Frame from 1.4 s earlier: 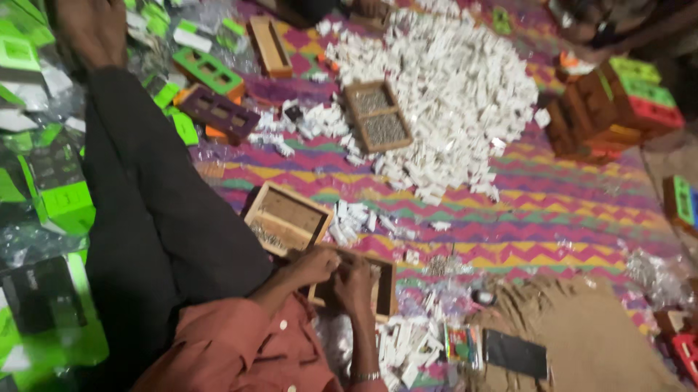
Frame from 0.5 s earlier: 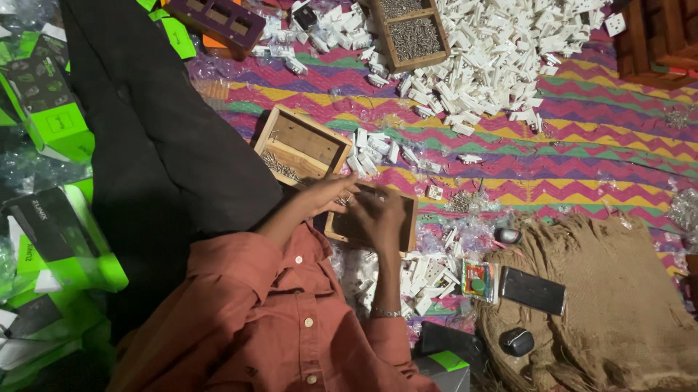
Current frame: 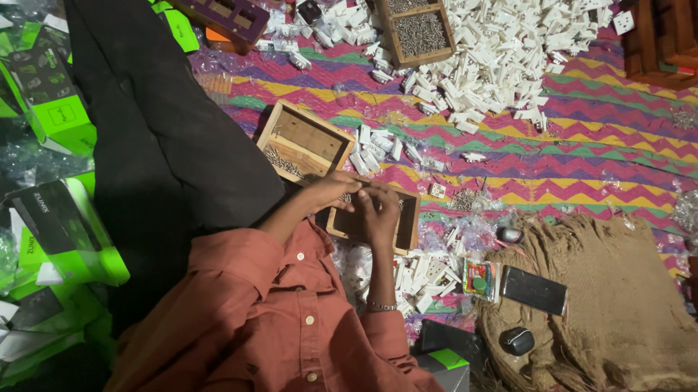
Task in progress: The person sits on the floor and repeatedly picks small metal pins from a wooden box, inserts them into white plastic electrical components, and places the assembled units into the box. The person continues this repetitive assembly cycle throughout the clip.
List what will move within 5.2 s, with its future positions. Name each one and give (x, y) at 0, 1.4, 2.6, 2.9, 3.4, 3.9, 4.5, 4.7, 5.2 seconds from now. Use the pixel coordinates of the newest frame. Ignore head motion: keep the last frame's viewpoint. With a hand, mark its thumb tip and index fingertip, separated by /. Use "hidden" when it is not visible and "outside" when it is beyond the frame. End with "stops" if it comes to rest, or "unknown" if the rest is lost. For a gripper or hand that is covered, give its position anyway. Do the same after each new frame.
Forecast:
handful of small metal screws: (346, 199) (350, 190) (353, 175) (354, 172) (357, 167) (342, 167) (353, 163) stops
left hand: (359, 184)/(366, 185) (349, 192)/(349, 193) (348, 177)/(349, 180) (347, 176)/(349, 179) (353, 172)/(349, 175) (353, 146)/(357, 158) (357, 162)/(359, 166) (358, 166)/(358, 170) (353, 165)/(352, 170)
right hand: (362, 194)/(365, 191) (362, 200)/(360, 193) (365, 187)/(362, 182) (363, 182)/(362, 175) (368, 177)/(370, 174) (341, 170)/(349, 160) (365, 163)/(365, 157) (364, 164)/(365, 158) (361, 168)/(363, 162)

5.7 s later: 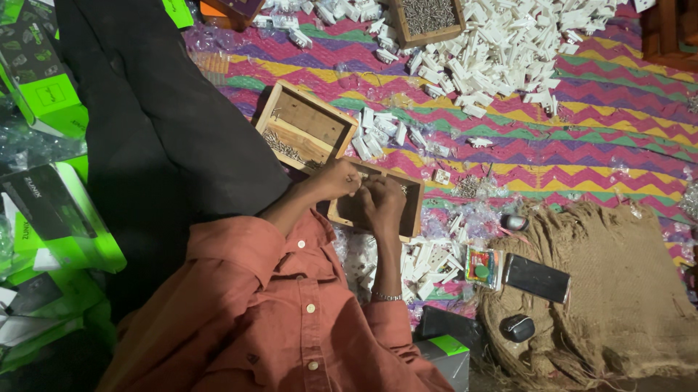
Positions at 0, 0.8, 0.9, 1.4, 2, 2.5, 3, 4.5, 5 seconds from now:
handful of small metal screws: (359, 181) (343, 156) (340, 155) (347, 163) (352, 167) (351, 168) hidden (358, 168) (360, 165)
left hand: (357, 183)/(356, 189) (346, 155)/(342, 156) (345, 154)/(342, 155) (347, 163)/(349, 160) (352, 165)/(350, 166) (350, 170)/(349, 170) (349, 172)/(345, 177) (360, 172)/(360, 169) (360, 173)/(356, 176)
right hand: (365, 190)/(367, 185) (361, 166)/(357, 164) (359, 165)/(363, 159) (362, 162)/(367, 158) (357, 170)/(357, 167) (355, 174)/(357, 170) (353, 178)/(354, 169) (368, 174)/(372, 170) (366, 165)/(367, 159)

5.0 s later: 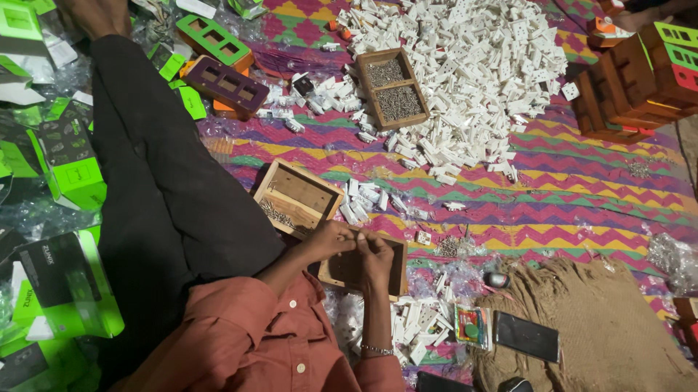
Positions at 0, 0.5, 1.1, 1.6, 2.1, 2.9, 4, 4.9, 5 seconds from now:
handful of small metal screws: (354, 236) (353, 238) (346, 230) (347, 235) (345, 229) (344, 240) (344, 237) (337, 246) (336, 245)
left hand: (355, 245)/(351, 247) (356, 242)/(355, 238) (352, 230)/(354, 228) (351, 232)/(352, 229) (347, 228)/(347, 229) (346, 244)/(342, 241) (336, 237)/(332, 242) (347, 231)/(343, 242) (344, 226)/(344, 239)
right hand: (360, 237)/(361, 231) (363, 240)/(361, 239) (387, 238)/(356, 227) (380, 232)/(360, 227) (366, 236)/(357, 233) (345, 250)/(351, 246) (345, 249)/(347, 242) (368, 256)/(375, 254) (359, 254)/(369, 246)

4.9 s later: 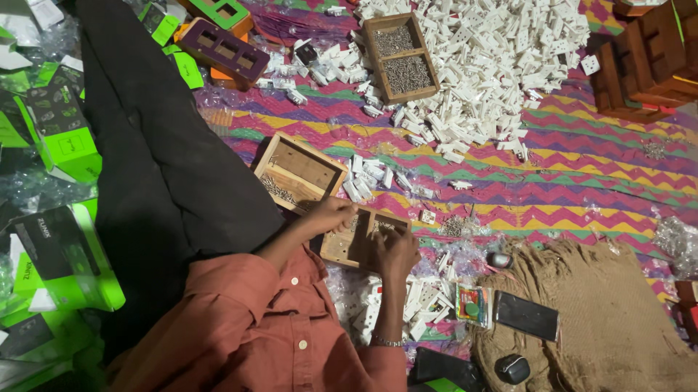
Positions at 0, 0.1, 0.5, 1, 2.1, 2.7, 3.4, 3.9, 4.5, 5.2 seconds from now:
left hand: (357, 208)/(352, 220) (354, 204)/(354, 217) (347, 198)/(353, 213) (352, 205)/(358, 213) (357, 217)/(354, 220) (350, 221)/(345, 222) (345, 220)/(342, 222) (345, 218)/(342, 219) (351, 220)/(347, 222) (351, 219)/(357, 216)
right hand: (378, 235)/(384, 232) (369, 232)/(379, 225) (339, 226)/(342, 218) (353, 220)/(356, 214) (358, 226)/(362, 217) (356, 235)/(358, 223) (357, 231)/(357, 224) (351, 228)/(354, 225) (352, 230)/(357, 228) (375, 233)/(383, 226)

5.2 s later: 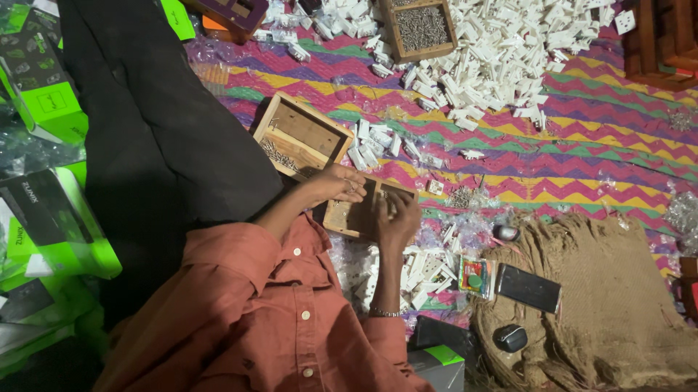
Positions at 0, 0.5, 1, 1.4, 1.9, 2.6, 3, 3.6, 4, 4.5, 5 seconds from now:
left hand: (357, 185)/(363, 182) (354, 184)/(361, 186) (355, 177)/(361, 182) (357, 180)/(357, 188) (360, 188)/(358, 192) (353, 192)/(348, 194) (350, 191)/(348, 190) (350, 188)/(347, 189) (354, 181)/(358, 183) (351, 182)/(358, 179) (353, 176)/(353, 182)
right hand: (382, 200)/(391, 193) (353, 192)/(358, 188) (358, 187)/(361, 184) (360, 187)/(362, 186) (364, 190)/(366, 186) (363, 203)/(362, 191) (364, 201)/(362, 193) (361, 195)/(361, 190) (394, 195)/(401, 192) (351, 188)/(356, 180) (354, 182)/(365, 175)

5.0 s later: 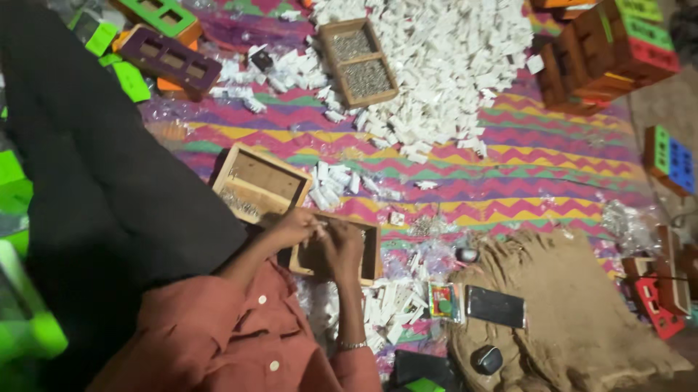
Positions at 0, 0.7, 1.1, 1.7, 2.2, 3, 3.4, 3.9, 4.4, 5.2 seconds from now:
left hand: (320, 224)/(321, 230) (308, 224)/(304, 227) (307, 225)/(306, 227) (315, 228)/(313, 232) (312, 226)/(320, 223) (316, 224)/(314, 229) (313, 232)/(307, 237) (311, 226)/(309, 228) stops
right hand: (321, 231)/(332, 223) (315, 231)/(321, 230) (315, 232)/(319, 229) (318, 237)/(323, 233) (350, 236)/(357, 235) (314, 233)/(319, 229) (311, 241)/(317, 239) (317, 238)/(320, 228) (322, 231)/(321, 229) (319, 234)/(325, 232)

